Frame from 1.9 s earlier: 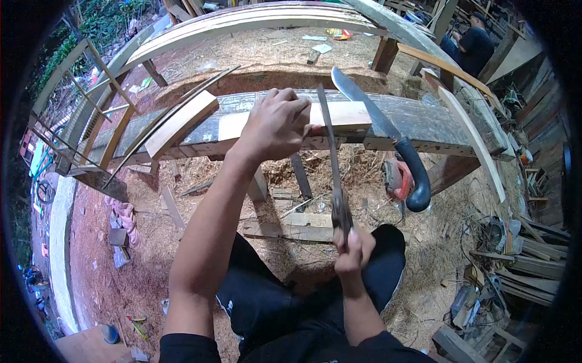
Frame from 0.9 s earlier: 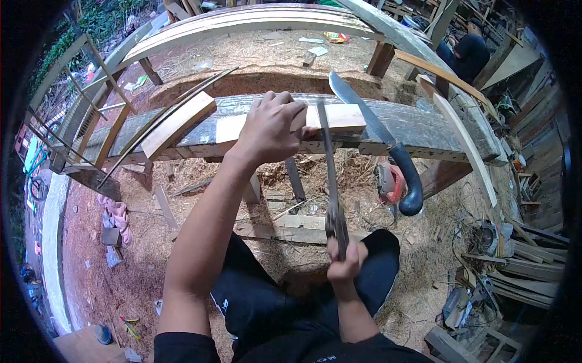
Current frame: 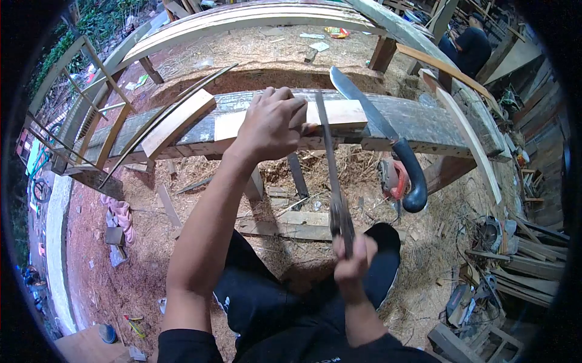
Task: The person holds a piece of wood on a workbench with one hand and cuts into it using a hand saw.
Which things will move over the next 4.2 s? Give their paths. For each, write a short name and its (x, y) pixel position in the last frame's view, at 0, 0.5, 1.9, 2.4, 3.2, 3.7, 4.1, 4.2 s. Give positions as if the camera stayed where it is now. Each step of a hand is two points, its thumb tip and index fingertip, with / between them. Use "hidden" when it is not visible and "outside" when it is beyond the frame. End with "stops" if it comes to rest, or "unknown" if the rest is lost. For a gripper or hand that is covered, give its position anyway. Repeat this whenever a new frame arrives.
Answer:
hand saw: (334, 181) (328, 149) (334, 164) (328, 134) (332, 156) (333, 172) (329, 149) (325, 140)
left hand: (299, 128)/(302, 104) (296, 126)/(299, 106) (294, 124)/(300, 104) (292, 121)/(300, 104) (301, 95)/(289, 103) (288, 97)/(282, 104) stops
right hand: (360, 236)/(345, 254) (352, 203)/(341, 227) (360, 212)/(352, 239) (351, 162)/(347, 191) (360, 204)/(350, 230) (362, 213)/(361, 249) (351, 178)/(354, 208) (343, 163)/(344, 192)

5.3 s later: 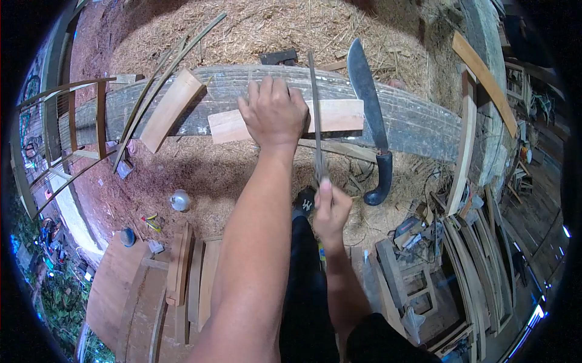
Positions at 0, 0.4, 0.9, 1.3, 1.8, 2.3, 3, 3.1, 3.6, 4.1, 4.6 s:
hand saw: (318, 141) (320, 151) (321, 178) (321, 171) (319, 138) (322, 162) (331, 172) (348, 206) (325, 143) (323, 145) (321, 153)
long pale wood block: (286, 120) (286, 119) (287, 119) (286, 117) (286, 116) (286, 116) (285, 107) stops
left hand: (288, 89)/(282, 93) (286, 88)/(280, 92) (288, 85)/(281, 88) (285, 86)/(279, 91) (287, 86)/(282, 91) (288, 87)/(282, 92) (283, 79)/(276, 84) (284, 77)/(278, 83) (281, 76)/(276, 82) (283, 79)/(277, 83) (280, 75)/(274, 80)
right hand: (324, 182)/(320, 202) (326, 191)/(318, 210) (327, 213)/(324, 229) (329, 213)/(325, 229) (328, 181)/(324, 201) (328, 204)/(326, 221) (346, 217)/(345, 236) (351, 227)/(350, 244) (340, 190)/(339, 208) (339, 187)/(336, 210) (334, 198)/(333, 216)

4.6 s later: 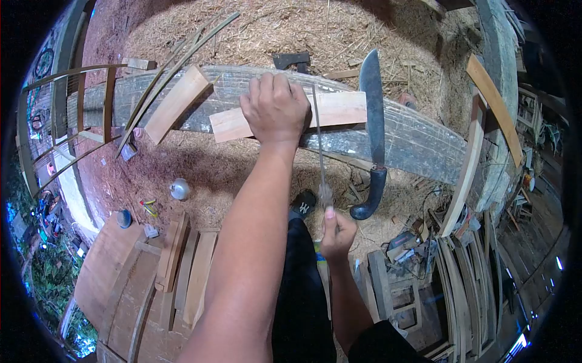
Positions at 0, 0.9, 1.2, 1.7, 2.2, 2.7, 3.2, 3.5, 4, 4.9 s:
hand saw: (321, 163) (322, 141) (320, 136) (322, 146) (325, 174) (324, 154) (320, 133) (319, 142) (325, 139) (322, 134)
right hand: (328, 209)/(325, 226) (329, 185)/(328, 207) (332, 186)/(330, 211) (331, 193)/(327, 216) (334, 219)/(330, 239) (332, 197)/(330, 220) (329, 175)/(329, 203) (331, 187)/(330, 213) (340, 184)/(340, 214) (334, 182)/(332, 204)

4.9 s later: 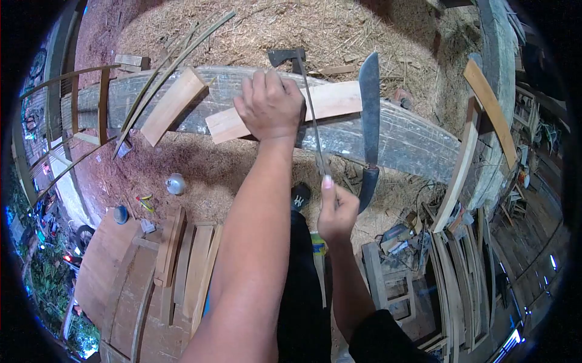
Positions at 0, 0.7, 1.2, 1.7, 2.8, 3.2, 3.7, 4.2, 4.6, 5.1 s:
hand saw: (316, 136) (318, 134) (317, 139) (323, 139) (388, 162) (334, 138) (319, 134) stops
long pale wood block: (284, 109) (283, 105) (285, 105) (288, 110) (279, 114) (272, 95) (273, 94) (274, 94) (273, 89) (274, 88)
left hand: (283, 82)/(277, 88) (278, 77)/(275, 83) (280, 74)/(276, 81) (289, 122)/(280, 96) (290, 125)/(275, 99) (289, 109)/(272, 75) (285, 83)/(271, 73) (262, 59)/(258, 68) (257, 50)/(257, 63) (272, 55)/(271, 71)
right hand: (328, 183)/(326, 204) (328, 179)/(328, 201) (326, 177)/(326, 190) (337, 175)/(339, 196) (400, 227)/(385, 250) (352, 187)/(346, 209) (333, 177)/(330, 198) (332, 180)/(331, 201) (333, 185)/(334, 207) (332, 203)/(333, 214)

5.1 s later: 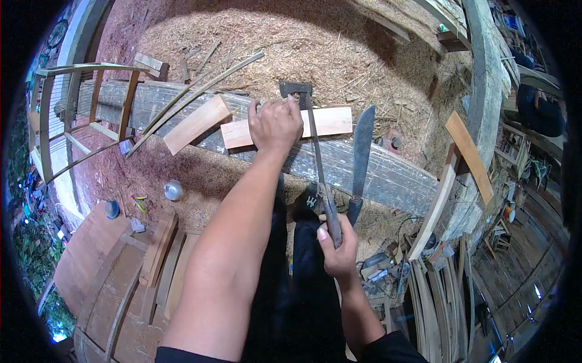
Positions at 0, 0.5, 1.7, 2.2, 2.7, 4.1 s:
hand saw: (319, 171) (318, 161) (315, 163) (315, 161) (315, 154) (316, 182)
right hand: (323, 223)/(323, 232) (327, 204)/(327, 222) (318, 205)/(312, 222) (320, 206)/(313, 227) (320, 194)/(314, 215) (318, 226)/(321, 241)

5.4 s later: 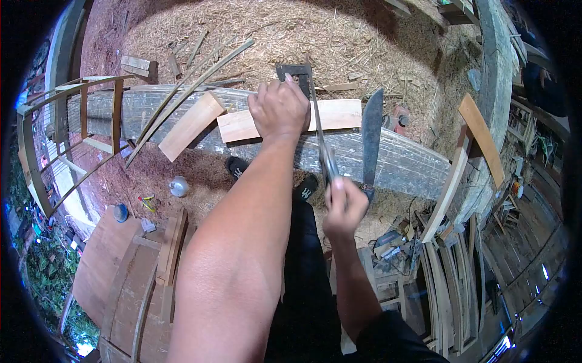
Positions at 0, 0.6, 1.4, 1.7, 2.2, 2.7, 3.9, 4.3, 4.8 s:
hand saw: (321, 142) (325, 169) (325, 163) (321, 134) (326, 157) (327, 174) (324, 137) (323, 133) (324, 178)
right hand: (335, 181)/(329, 198) (337, 222)/(331, 240) (339, 214)/(332, 228) (339, 172)/(329, 193) (341, 206)/(332, 226) (342, 226)/(334, 241) (330, 177)/(324, 194) (338, 175)/(327, 192) (335, 228)/(327, 245)

